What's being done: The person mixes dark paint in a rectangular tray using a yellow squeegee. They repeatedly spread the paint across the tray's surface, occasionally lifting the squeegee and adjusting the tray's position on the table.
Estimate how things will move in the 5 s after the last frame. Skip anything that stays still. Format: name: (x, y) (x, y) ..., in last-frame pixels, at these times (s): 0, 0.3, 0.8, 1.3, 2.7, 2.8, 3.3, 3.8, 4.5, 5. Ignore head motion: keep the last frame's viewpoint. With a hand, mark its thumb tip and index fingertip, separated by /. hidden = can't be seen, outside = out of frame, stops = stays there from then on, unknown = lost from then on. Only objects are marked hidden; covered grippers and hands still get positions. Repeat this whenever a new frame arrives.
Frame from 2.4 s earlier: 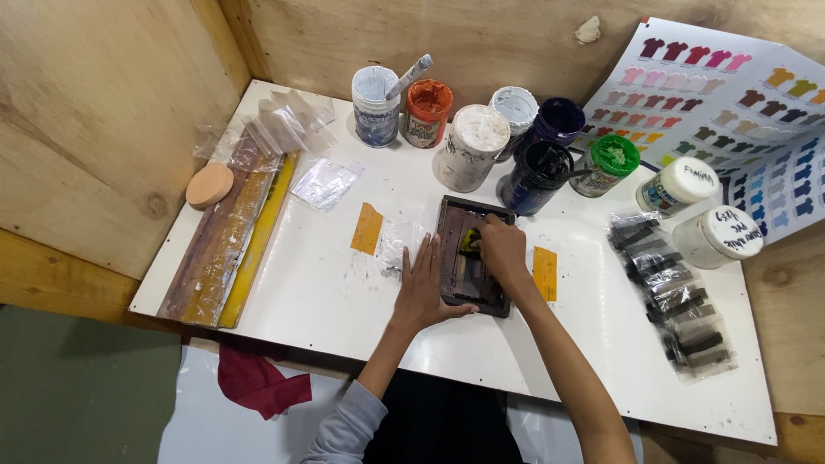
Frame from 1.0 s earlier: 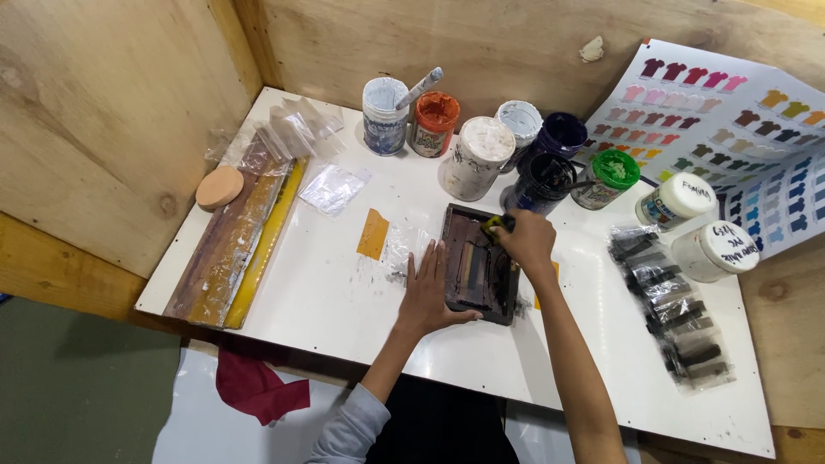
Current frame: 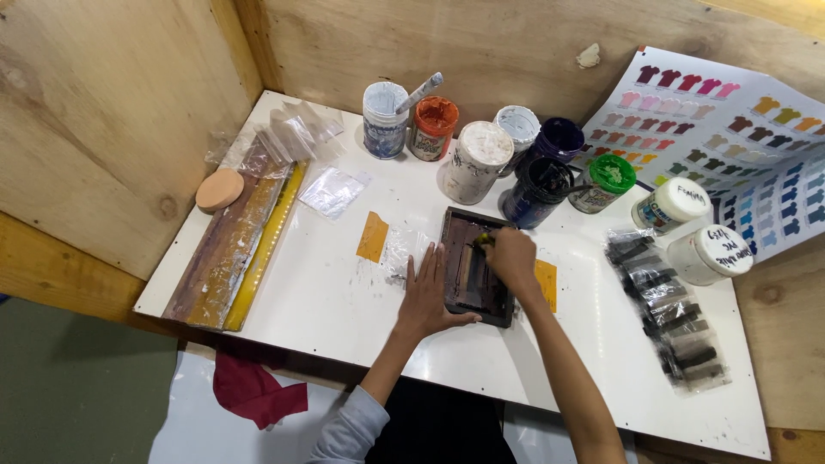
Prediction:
small yellow squeegee: (485, 241) (488, 227) (476, 244) (468, 278) (471, 279) (473, 271) (480, 234) (485, 229) (383, 199) (383, 199)
left hand: (480, 320)/(445, 247) (481, 320)/(445, 248) (480, 320)/(446, 248) (477, 318)/(448, 249) (483, 319)/(448, 248) (483, 319)/(448, 248) (484, 322)/(448, 249) (483, 321)/(448, 249) (479, 328)/(441, 252) (472, 325)/(442, 295)
right hand: (487, 249)/(493, 244) (489, 233)/(493, 227) (485, 254)/(480, 250) (483, 287)/(473, 282) (481, 282)/(479, 277) (481, 274)/(481, 268) (489, 238)/(487, 231) (495, 227)/(501, 204) (561, 270)/(581, 249) (530, 277)/(569, 246)

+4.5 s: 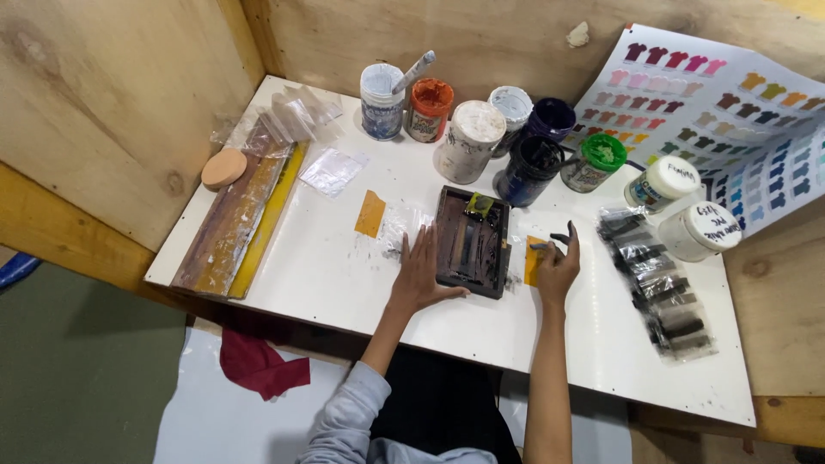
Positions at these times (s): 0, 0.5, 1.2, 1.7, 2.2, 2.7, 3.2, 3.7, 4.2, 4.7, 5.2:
dark rectangular tray: (470, 242) (470, 242) (470, 242) (459, 230) (382, 209) (382, 214) (382, 215) (381, 214) (381, 214) (384, 215) (418, 230)
left hand: (473, 296)/(437, 225) (466, 294)/(438, 266) (463, 290)/(435, 275) (451, 282)/(421, 233) (384, 271)/(337, 225) (383, 270)/(356, 268) (385, 269)/(356, 267) (383, 267)/(355, 247) (386, 269)/(358, 256) (387, 269)/(359, 266) (418, 287)/(388, 274)
right hand: (554, 243)/(573, 222) (524, 252)/(562, 219) (522, 253)/(555, 220) (525, 254)/(556, 221) (540, 250)/(554, 222) (534, 249)/(564, 223) (542, 248)/(572, 229) (535, 248)/(567, 224) (539, 248)/(573, 221) (548, 251)/(579, 225) (549, 251)/(561, 237)

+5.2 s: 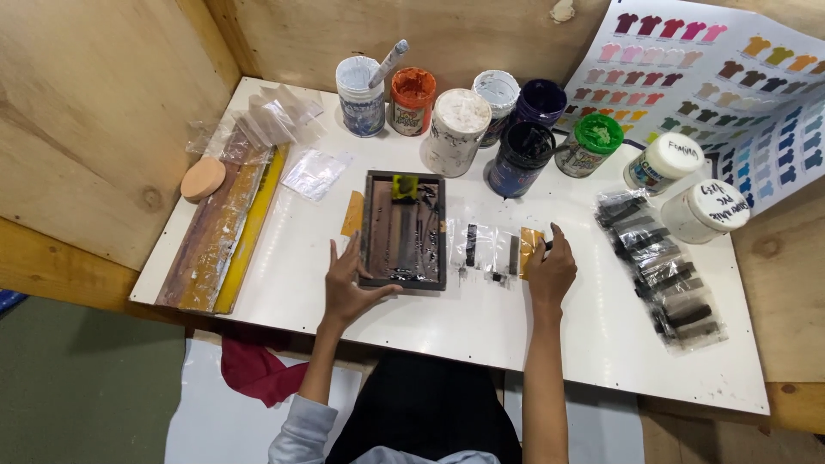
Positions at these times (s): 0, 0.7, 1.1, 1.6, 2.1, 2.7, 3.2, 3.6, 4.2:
dark rectangular tray: (404, 229) (433, 232) stops
left hand: (404, 290)/(373, 278) (430, 285)/(403, 266) (431, 276)/(403, 233) (431, 279)/(402, 268) stops
right hand: (543, 242)/(555, 226) (495, 244)/(496, 231) (461, 257)/(461, 255) (461, 260)/(461, 256) (461, 259)/(461, 256) (461, 260)/(462, 256) (461, 261)/(462, 257) (460, 260)/(462, 257) (551, 166)/(570, 159)

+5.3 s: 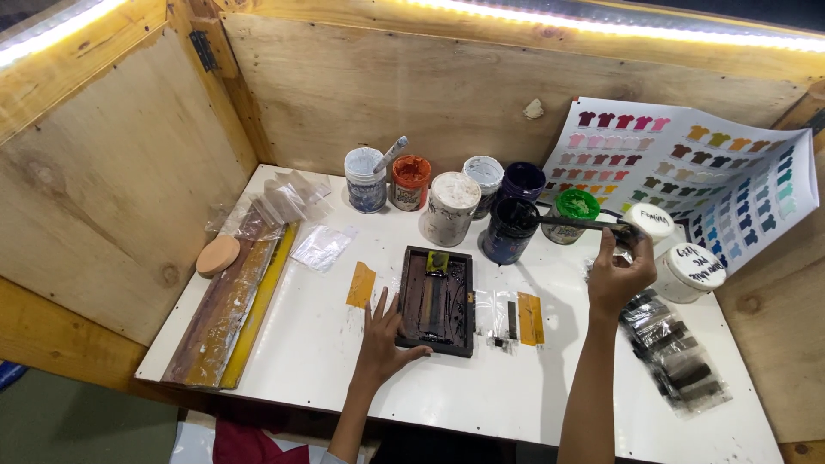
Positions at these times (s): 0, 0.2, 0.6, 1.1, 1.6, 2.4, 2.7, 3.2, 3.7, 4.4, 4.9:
long black stirring stick: (576, 224) (580, 226) (585, 236) (590, 237) (593, 241) (599, 233) (530, 248) (473, 261) (464, 260) stops
right hand: (607, 227)/(625, 225) (609, 234)/(631, 231) (626, 245)/(643, 246) (641, 254)/(654, 256) (644, 258)/(659, 259) (652, 260)/(671, 263) (573, 253)/(585, 252) (495, 248)/(503, 245) (480, 246)/(492, 239) (469, 246)/(480, 236) (470, 245)/(479, 235)

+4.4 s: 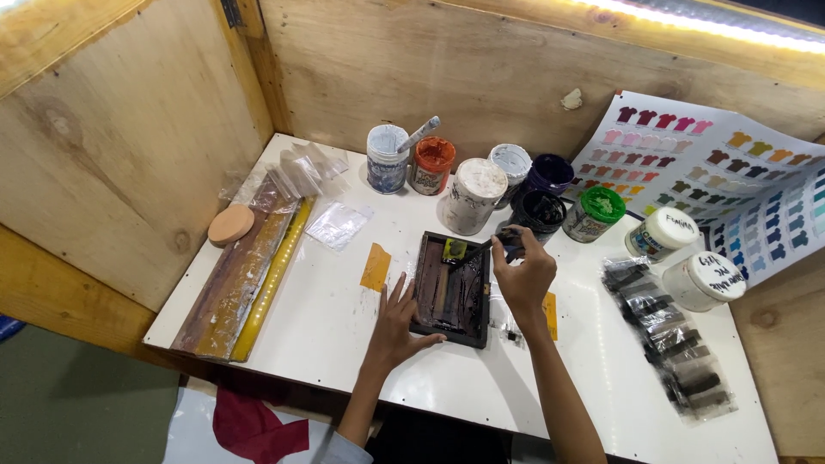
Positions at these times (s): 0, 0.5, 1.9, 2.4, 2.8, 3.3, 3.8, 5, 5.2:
long black stirring stick: (485, 247) (484, 246) (483, 249) (503, 242) (606, 208) (575, 212) (569, 219) stops
right hand: (494, 238)/(507, 228) (496, 237)/(507, 228) (490, 238)/(502, 227) (526, 233)/(536, 225) (658, 203)/(675, 200) (588, 213)/(599, 207) (501, 242)/(501, 234) (461, 250)/(472, 240) (459, 249)/(469, 232)

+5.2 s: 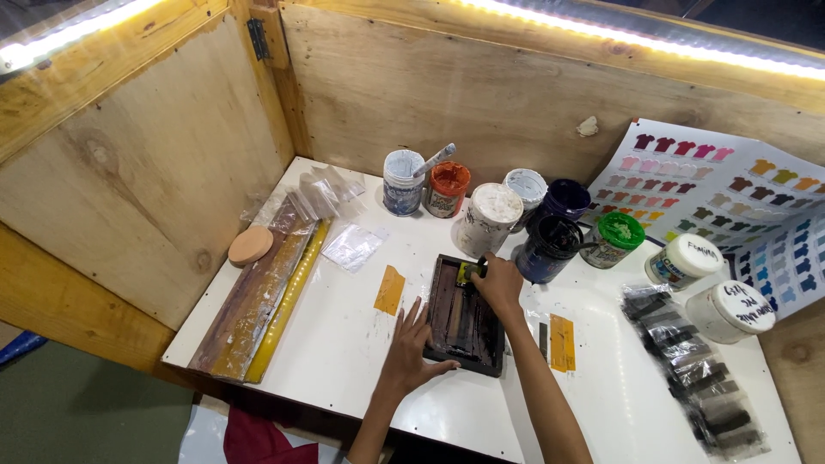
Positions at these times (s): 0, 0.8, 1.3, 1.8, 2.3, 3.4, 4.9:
small yellow squeegee: (468, 273) (469, 272) (470, 275) (475, 270) (475, 271) (467, 282) (458, 335)
right hand: (472, 274)/(483, 257) (472, 274)/(488, 255) (471, 277)/(480, 259) (479, 274)/(485, 260) (479, 275)/(486, 262) (474, 293)/(471, 288) (477, 350)/(465, 338)

